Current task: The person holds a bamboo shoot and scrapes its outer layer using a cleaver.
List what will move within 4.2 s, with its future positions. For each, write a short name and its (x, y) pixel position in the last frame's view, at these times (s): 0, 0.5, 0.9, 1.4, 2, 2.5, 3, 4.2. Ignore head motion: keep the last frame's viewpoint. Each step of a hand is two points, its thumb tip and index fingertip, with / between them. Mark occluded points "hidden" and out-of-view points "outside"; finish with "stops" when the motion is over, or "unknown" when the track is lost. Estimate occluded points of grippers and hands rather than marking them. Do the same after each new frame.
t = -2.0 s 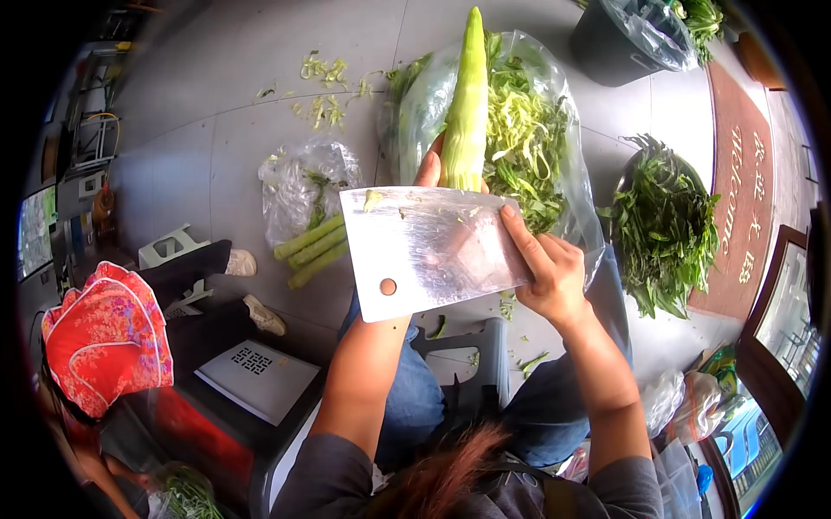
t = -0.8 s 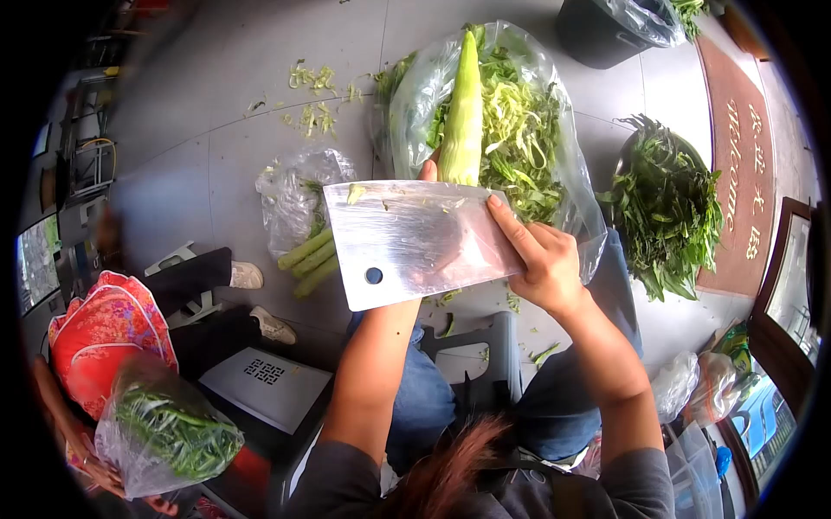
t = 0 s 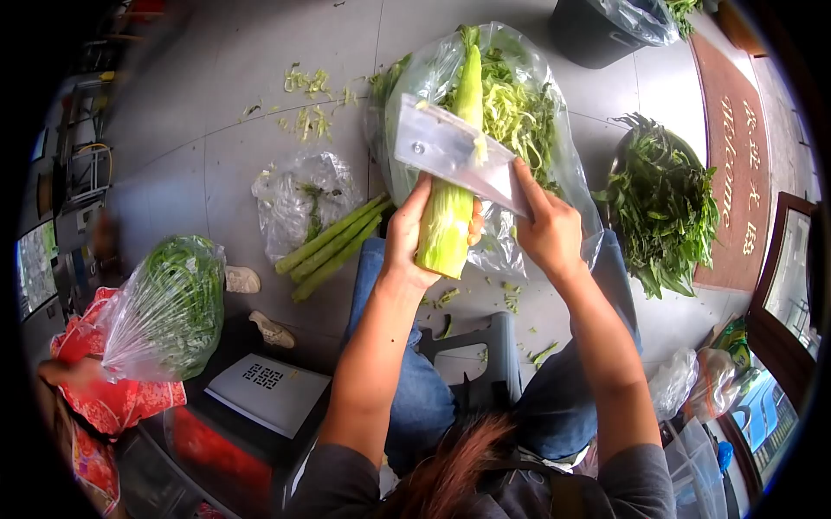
pale green tapered vegetable shoot: (457, 175) (460, 146) (471, 146) (470, 175) (471, 178) (419, 165) (415, 162) (413, 209)
steel cleaver: (457, 153) (441, 189) (452, 176) (467, 155) (563, 116) (428, 267) (417, 292) (411, 324)
left hand: (425, 174)/(464, 180) (422, 186)/(456, 172) (436, 178)/(473, 181) (429, 181)/(479, 187) (424, 186)/(482, 197) (397, 152)/(414, 140) (387, 149)/(407, 128) (377, 210)/(389, 175)
right hand: (527, 214)/(518, 158) (526, 230)/(507, 169) (533, 218)/(520, 163) (540, 219)/(532, 160) (577, 175)/(572, 156) (509, 260)/(484, 211) (510, 283)/(476, 232) (498, 321)/(467, 285)

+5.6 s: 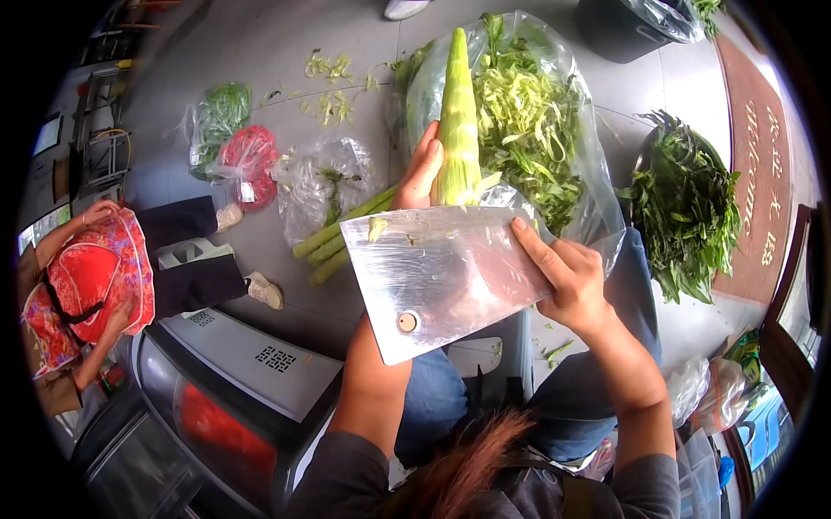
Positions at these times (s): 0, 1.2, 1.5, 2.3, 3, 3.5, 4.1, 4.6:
pale green tapered vegetable shoot: (458, 153) (463, 137) (468, 139) (472, 125) (473, 148) (529, 136) (511, 113) (492, 89)
steel cleaver: (444, 276) (455, 221) (441, 254) (452, 212) (493, 131) (625, 77) (610, 70) (511, 125)
left hand: (426, 144)/(440, 123) (430, 128)/(435, 111) (435, 126)/(453, 108) (441, 120)/(464, 108) (444, 124)/(470, 114) (509, 133)/(518, 116) (478, 119)/(520, 124) (469, 111)/(467, 93)
right hand: (539, 271)/(513, 220) (538, 239)/(528, 192) (532, 244)/(518, 199) (546, 228)/(529, 173) (557, 195)/(556, 147) (558, 161)/(572, 138) (588, 150)/(617, 118) (567, 170)/(573, 122)

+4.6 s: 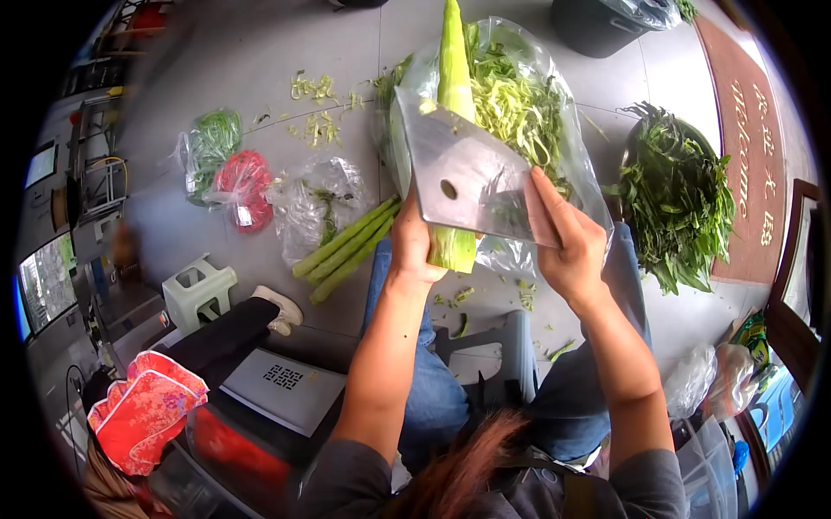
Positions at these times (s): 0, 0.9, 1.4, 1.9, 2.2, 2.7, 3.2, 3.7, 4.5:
pale green tapered vegetable shoot: (454, 136) (440, 144) (445, 154) (447, 161) (449, 161) (461, 157) (431, 185) (420, 314) (430, 426)
steel cleaver: (474, 175) (419, 255) (418, 253) (422, 247) (440, 213) (456, 195) (500, 140) (523, 338) (518, 419)
left hand: (430, 169)/(432, 140) (399, 175)/(447, 184) (398, 172)/(439, 176) (406, 177)/(439, 178) (408, 183)/(443, 180) (421, 185)/(457, 182) (419, 178)/(439, 188) (401, 340)/(434, 329) (425, 438)/(452, 428)
right hand: (536, 212)/(537, 168) (505, 253)/(482, 202) (508, 251)/(483, 203) (511, 248)/(487, 203) (519, 238)/(501, 187) (531, 227)/(515, 179) (520, 221)/(521, 190) (532, 344)/(537, 360) (520, 413)/(524, 425)

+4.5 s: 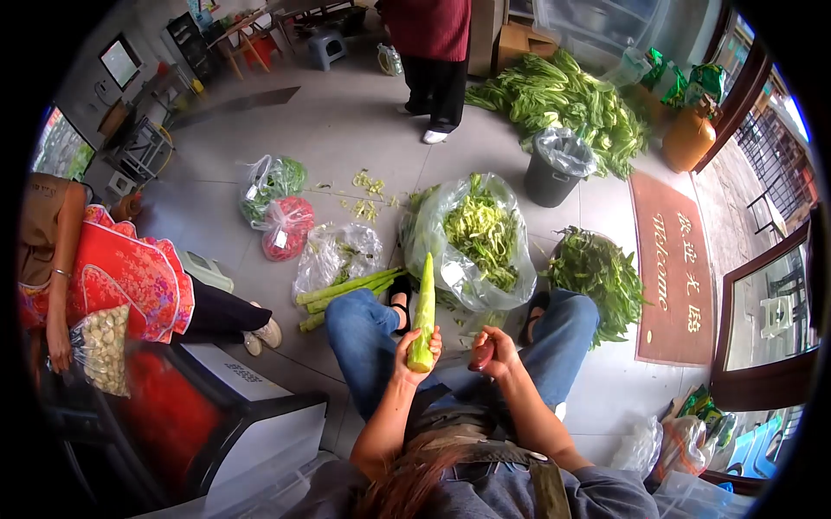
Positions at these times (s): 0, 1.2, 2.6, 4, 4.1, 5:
pale green tapered vegetable shoot: (425, 315) (337, 268) (395, 190) (416, 312) stops
steel cleaver: (483, 330) (442, 321) (437, 337) (468, 342) (471, 340) (464, 333)
left hand: (417, 329)/(437, 328) (326, 313)/(352, 289) (392, 207)/(403, 204) (428, 330)/(430, 333) stops
right hand: (484, 326)/(487, 334) (447, 360)/(455, 361) (454, 362)/(461, 359) (475, 361)/(483, 357) (475, 359)/(484, 357) (470, 364)/(484, 358)

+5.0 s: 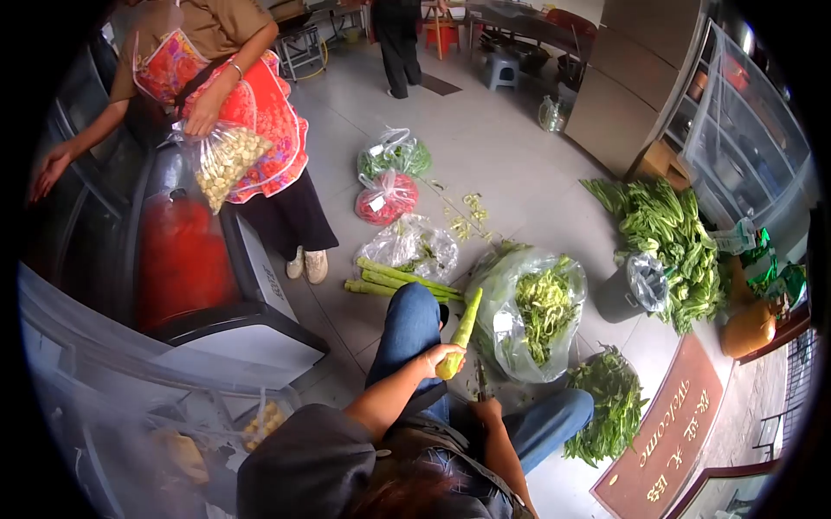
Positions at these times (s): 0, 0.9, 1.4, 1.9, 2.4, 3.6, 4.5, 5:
pale green tapered vegetable shoot: (461, 336) (461, 336) (462, 335) (462, 335) (465, 334) (548, 256) (547, 271) (548, 270)
steel cleaver: (480, 376) (480, 371) (574, 335) (567, 342) (552, 350) (564, 290) (521, 296) (518, 297)
left hand: (465, 350)/(464, 355) (465, 350)/(465, 356) (464, 350)/(465, 355) (465, 351)/(466, 356) (466, 350)/(469, 353) (533, 256)/(546, 270) (528, 269)/(540, 291) (533, 270)/(541, 290)
right hand: (468, 403)/(482, 406) (473, 397)/(477, 399) (531, 367)/(535, 367) (525, 374)/(526, 376) (516, 378)/(509, 384) (564, 309)/(572, 292) (544, 312)/(551, 287) (542, 310)/(550, 288)

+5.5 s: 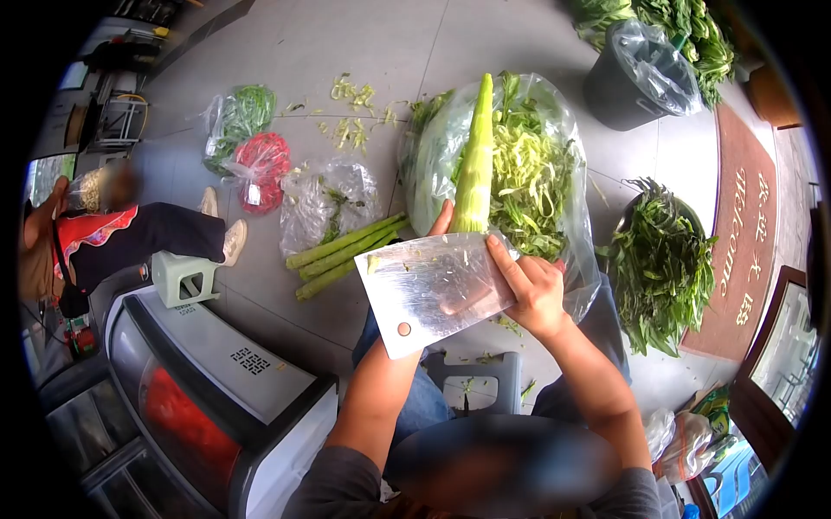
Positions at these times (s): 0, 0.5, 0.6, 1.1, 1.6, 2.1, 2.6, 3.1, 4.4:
steel cleaver: (435, 288) (434, 283) (435, 267) (450, 232) (451, 232) (454, 223) (483, 173) (444, 247) (471, 195)
left hand: (440, 203)/(477, 218) (430, 210)/(464, 210) (421, 214)/(454, 208) (430, 218)/(460, 212) (436, 223)/(468, 221) (448, 218)/(477, 221) (443, 203)/(479, 217) (427, 219)/(456, 207) (450, 216)/(485, 234)
right hand: (500, 276)/(491, 238) (502, 277)/(492, 235) (503, 272)/(495, 227) (515, 261)/(507, 213) (518, 261)/(506, 213) (517, 255)/(507, 210) (513, 234)/(509, 215) (511, 261)/(500, 221) (530, 235)/(524, 199)

